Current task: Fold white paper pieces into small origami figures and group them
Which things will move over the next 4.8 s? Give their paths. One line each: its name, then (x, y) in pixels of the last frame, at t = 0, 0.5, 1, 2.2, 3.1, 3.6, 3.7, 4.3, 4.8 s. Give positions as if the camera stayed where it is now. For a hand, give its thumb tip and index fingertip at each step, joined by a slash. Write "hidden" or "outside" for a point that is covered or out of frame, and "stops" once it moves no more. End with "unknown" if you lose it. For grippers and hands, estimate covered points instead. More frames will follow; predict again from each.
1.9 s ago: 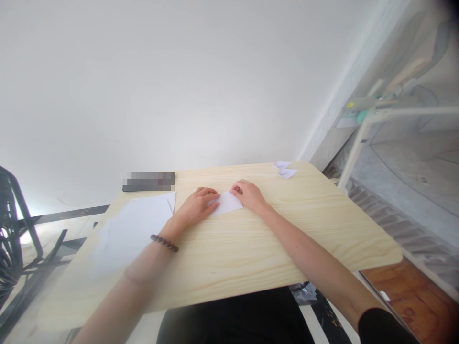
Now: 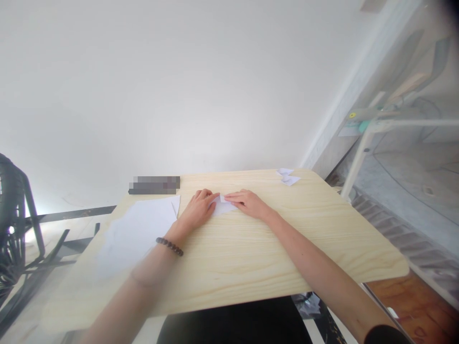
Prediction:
white folded paper piece: (224, 205) (224, 206) (224, 206) (223, 207) (226, 205) (223, 208) (223, 208) (220, 215) (218, 212)
left hand: (215, 204)/(221, 195) (215, 204)/(223, 196) (216, 204)/(223, 197) (216, 203)/(223, 197) (220, 204)/(223, 198) (220, 204)/(219, 197) (220, 204)/(220, 197) (220, 201)/(220, 204) (218, 198)/(216, 202)
right hand: (234, 203)/(223, 200) (237, 203)/(224, 200) (236, 203)/(223, 201) (234, 204)/(223, 201) (234, 201)/(232, 206) (236, 199)/(234, 203) (234, 201)/(233, 202) (229, 203)/(228, 205) (235, 202)/(236, 207)

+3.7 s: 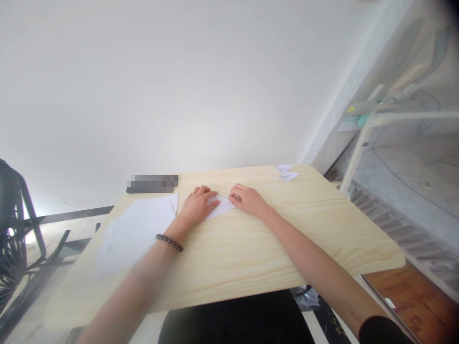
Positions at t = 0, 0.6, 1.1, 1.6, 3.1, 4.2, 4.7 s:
white folded paper piece: (221, 205) (218, 213) (217, 210) (214, 212) (225, 208) (222, 209) (225, 204)

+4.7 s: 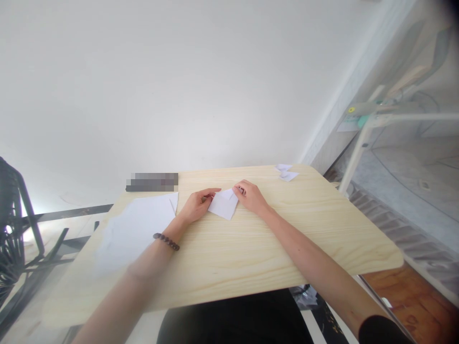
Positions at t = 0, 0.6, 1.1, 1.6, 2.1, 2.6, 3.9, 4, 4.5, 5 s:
white folded paper piece: (224, 204) (227, 204) (227, 199) (223, 192) stops
left hand: (212, 199)/(221, 192) (217, 202)/(222, 200) (217, 203)/(223, 201) (217, 201)/(220, 196) (217, 201)/(221, 196) (217, 201)/(221, 195) (218, 202)/(223, 198) (218, 202)/(224, 199) (220, 205)/(225, 200) (219, 206)/(225, 201)
right hand: (236, 189)/(234, 192) (235, 191)/(232, 188) (234, 193)/(230, 190) (226, 205)/(225, 203) (230, 200)/(227, 199) (230, 198)/(228, 199) (231, 195)/(232, 198) (231, 194)/(233, 197) (231, 193)/(235, 194) (232, 193)/(239, 191)

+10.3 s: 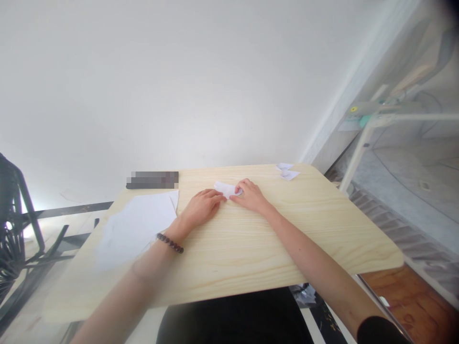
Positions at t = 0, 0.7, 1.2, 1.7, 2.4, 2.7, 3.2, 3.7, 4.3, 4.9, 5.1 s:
right hand: (232, 197)/(237, 194) (233, 197)/(237, 194) (230, 199)/(236, 194) (230, 199)/(237, 194) (231, 198)/(236, 194) (239, 194)/(239, 191) (244, 192)/(239, 190) (229, 199)/(236, 190) (241, 192)/(238, 186) (237, 194)/(237, 187) (229, 200)/(235, 187)

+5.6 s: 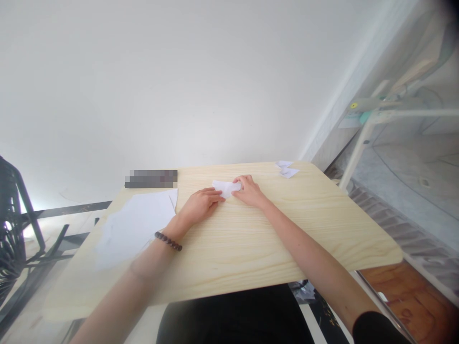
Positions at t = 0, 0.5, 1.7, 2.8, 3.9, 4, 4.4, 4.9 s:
left hand: (219, 202)/(226, 201) (218, 202)/(226, 201) (220, 202)/(227, 198) (219, 201)/(220, 188) (220, 202)/(220, 185) (220, 202)/(220, 185) (220, 202)/(220, 186) (220, 201)/(222, 190)
right hand: (235, 193)/(235, 184) (239, 189)/(236, 184) (229, 196)/(229, 187) (229, 197)/(229, 185) (230, 197)/(228, 188) (230, 197)/(228, 188) (230, 197)/(228, 186) (230, 197)/(227, 192)

